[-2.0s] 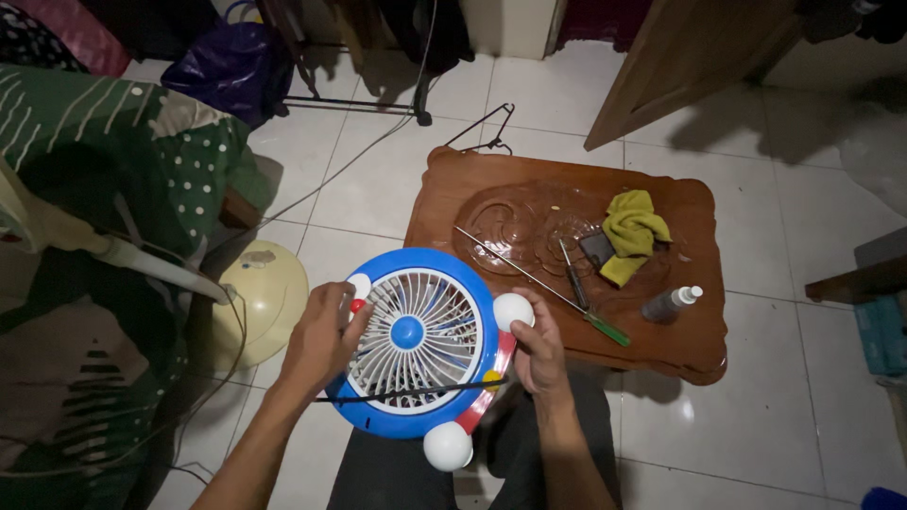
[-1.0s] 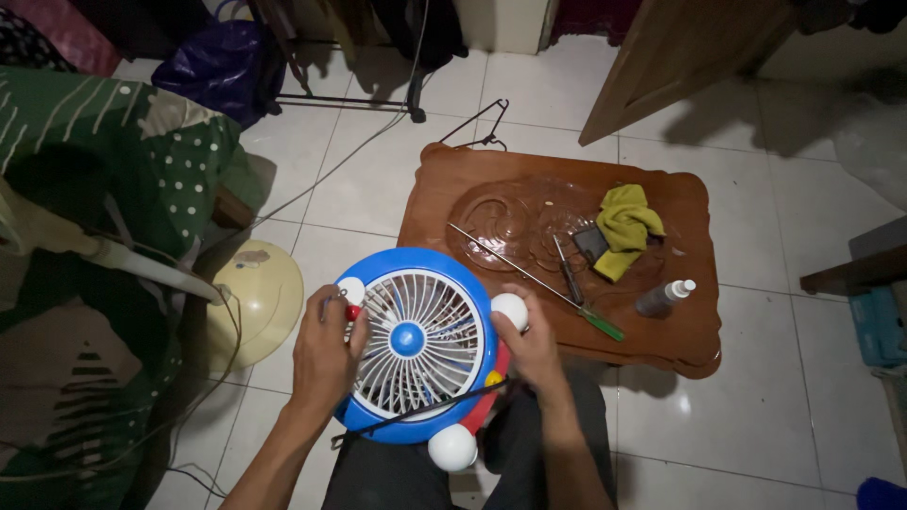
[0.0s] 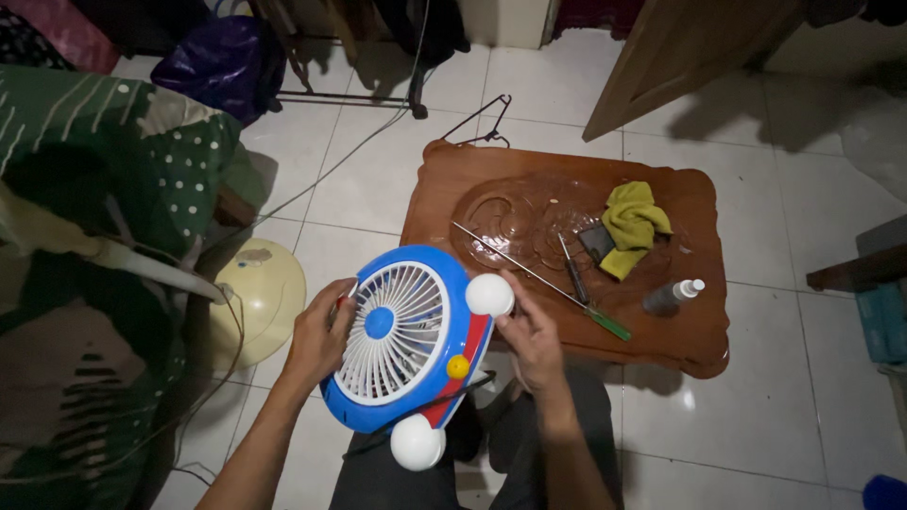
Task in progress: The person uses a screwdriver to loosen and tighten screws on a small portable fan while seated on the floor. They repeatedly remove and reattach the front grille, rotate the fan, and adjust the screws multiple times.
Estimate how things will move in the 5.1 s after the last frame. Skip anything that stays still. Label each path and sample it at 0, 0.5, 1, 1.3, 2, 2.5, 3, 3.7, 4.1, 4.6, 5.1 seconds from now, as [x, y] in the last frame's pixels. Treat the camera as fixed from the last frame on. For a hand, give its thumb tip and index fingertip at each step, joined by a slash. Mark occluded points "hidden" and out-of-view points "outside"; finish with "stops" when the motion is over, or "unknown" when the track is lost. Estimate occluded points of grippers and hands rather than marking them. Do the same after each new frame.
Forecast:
small blue and white portable fan: [404, 340] [418, 356] [428, 361] [442, 366] [476, 392] [494, 406] [501, 400] [484, 375] [484, 376] [486, 374] [493, 365]
long green-handled screwdriver: [543, 280] [543, 280] [543, 280] [543, 280] [543, 280] [543, 280] [543, 280] [543, 280] [540, 275] [539, 282] [532, 405]
left hand: [352, 300]/[353, 281] [372, 310]/[379, 296] [384, 313]/[392, 303] [396, 318]/[406, 311] [468, 347]/[495, 351] [450, 349]/[466, 347] [432, 429]/[445, 364] [421, 326]/[428, 311] [421, 320]/[430, 310] [419, 315]/[435, 312] [428, 303]/[448, 300]
right hand: [498, 322]/[506, 277] [503, 314]/[511, 273] [512, 306]/[520, 275] [519, 302]/[528, 273] [531, 295]/[542, 285] [540, 311]/[543, 302] [541, 303]/[537, 295] [533, 273]/[527, 276] [555, 298]/[558, 285] [586, 339]/[577, 323] [572, 478]/[555, 434]

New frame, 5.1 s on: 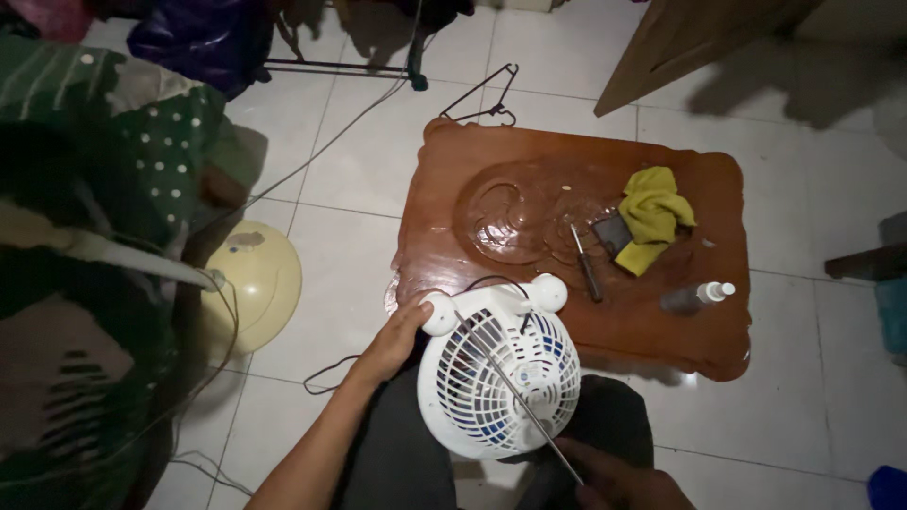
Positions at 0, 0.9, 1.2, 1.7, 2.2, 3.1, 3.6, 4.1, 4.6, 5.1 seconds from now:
small blue and white portable fan: [497, 371] [491, 364] [489, 369] [492, 375] [492, 390] [489, 407] [497, 404] [501, 414] [496, 405] [496, 405]
long green-handled screwdriver: [544, 432] [554, 458] outside outside outside outside outside outside outside outside
left hand: [429, 305]/[449, 299] [436, 306]/[448, 292] [440, 312]/[450, 295] [441, 310]/[454, 296] [444, 321]/[446, 292] [500, 383]/[512, 360] [464, 333]/[462, 322] [462, 346]/[464, 331] outside/[815, 456] [828, 482]/[851, 463]
right hand: [581, 493]/[562, 443] [601, 480]/[577, 459] [577, 473]/[553, 473] [580, 458]/[582, 455] [609, 455]/[622, 456] outside [863, 505]/outside [891, 485]/[878, 482] outside/[873, 470] [897, 439]/[872, 449]

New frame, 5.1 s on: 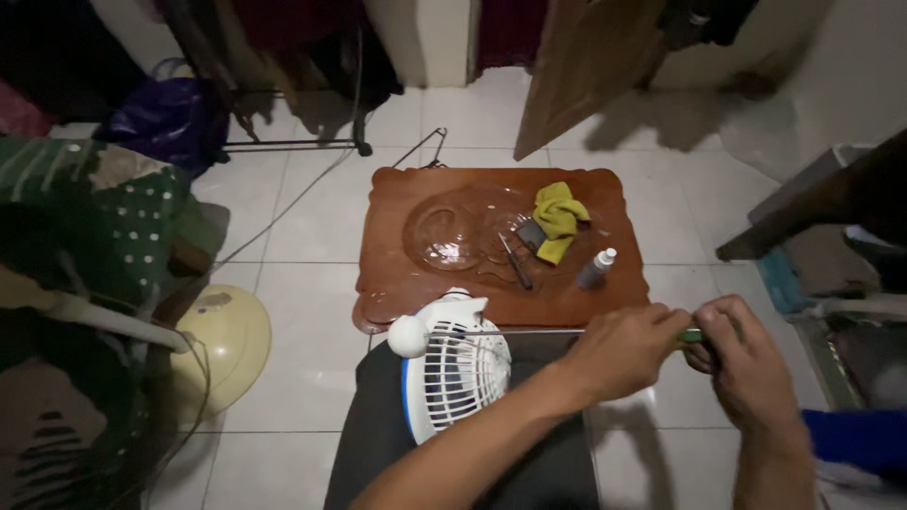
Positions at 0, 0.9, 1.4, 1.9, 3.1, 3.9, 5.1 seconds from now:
left hand: [673, 342]/[681, 324] [684, 329]/[672, 315] [706, 338]/[688, 323] [689, 330]/[675, 310] [689, 329]/[671, 314] [688, 319]/[675, 306] [683, 320]/[699, 301]
right hand: [711, 308]/[702, 322] [719, 301]/[702, 317] [722, 305]/[705, 313] [716, 303]/[703, 309] [716, 311]/[700, 306] [731, 292]/[704, 304] [739, 287]/[711, 307]

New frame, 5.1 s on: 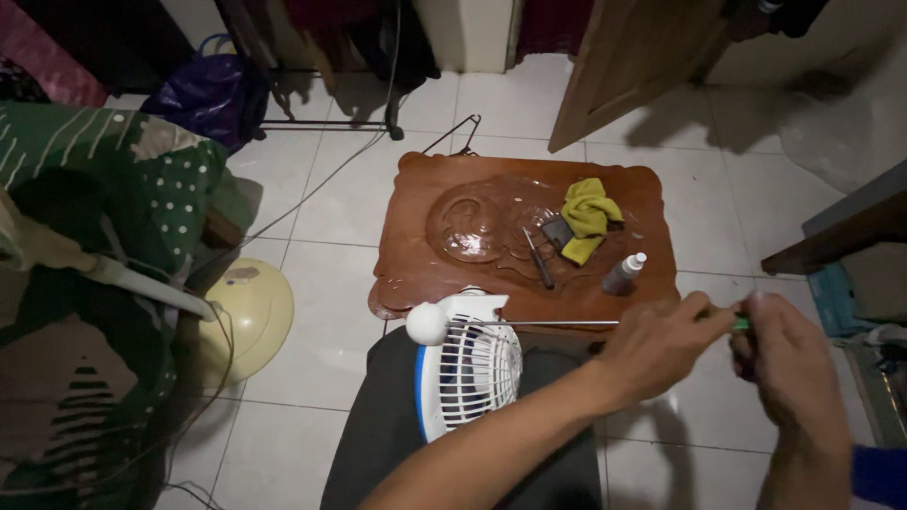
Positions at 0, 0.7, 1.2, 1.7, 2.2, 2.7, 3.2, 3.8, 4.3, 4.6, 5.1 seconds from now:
left hand: [705, 336]/[725, 317] [716, 339]/[698, 318] [714, 349]/[710, 314] [708, 343]/[704, 329] [710, 340]/[711, 326] [699, 342]/[700, 322] [698, 341]/[701, 311] [705, 342]/[692, 337] [628, 351]/[630, 343] [624, 344]/[633, 332] [586, 349]/[593, 341]
right hand: [772, 304]/[739, 323] [751, 314]/[738, 311] [758, 312]/[741, 309] [761, 319]/[745, 321] [765, 317]/[752, 307] [757, 325]/[735, 321] [754, 321]/[740, 310] [761, 330]/[735, 318] [755, 324]/[740, 316] [768, 304]/[737, 313] [755, 330]/[731, 321]

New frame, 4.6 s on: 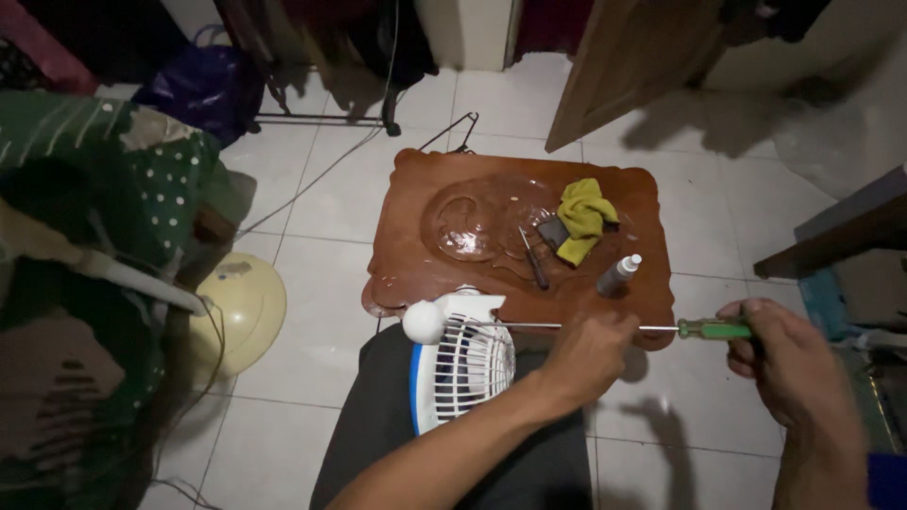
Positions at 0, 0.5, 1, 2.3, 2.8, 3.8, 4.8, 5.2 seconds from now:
long green-handled screwdriver: [612, 327] [608, 337] [608, 328] [603, 337] [591, 329] [612, 332] [623, 334] [619, 334]
left hand: [618, 348]/[628, 336] [580, 352]/[588, 344] [585, 332]/[588, 327] [597, 339]/[607, 334] [695, 344]/[684, 335] [717, 364]/[711, 341] [725, 356]/[725, 327] [713, 348]/[739, 330]
right hand: [761, 311]/[731, 318] [748, 336]/[725, 326] [735, 340]/[723, 321] [738, 318]/[707, 345] [723, 337]/[702, 310] [752, 327]/[731, 334] [767, 321]/[755, 343] [764, 319]/[743, 343]

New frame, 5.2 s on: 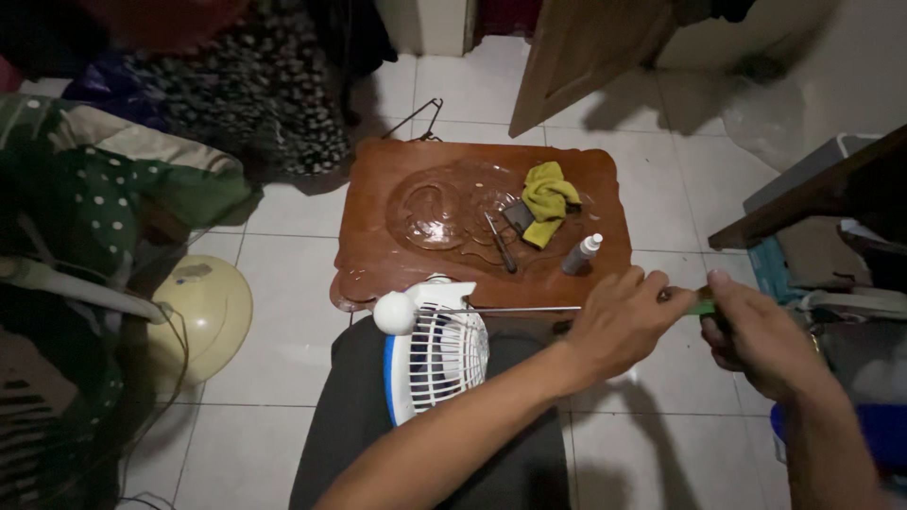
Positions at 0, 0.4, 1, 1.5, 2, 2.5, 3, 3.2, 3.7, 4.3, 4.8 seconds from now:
left hand: [666, 315]/[689, 296] [685, 320]/[683, 304] [667, 327]/[673, 307] [669, 316]/[671, 305] [653, 318]/[657, 306] [644, 323]/[644, 310] [661, 329]/[659, 302] [662, 315]/[665, 300] [662, 325]/[655, 314] [645, 318]/[654, 300] [663, 308]/[660, 296]
right hand: [714, 285]/[696, 309] [718, 294]/[696, 302] [709, 306]/[694, 312] [720, 299]/[713, 289] [775, 253]/[743, 240] [769, 255]/[728, 242] [824, 272]/[764, 269] [793, 270]/[746, 260] [783, 275]/[752, 263] [767, 261]/[745, 269] [793, 265]/[757, 271]

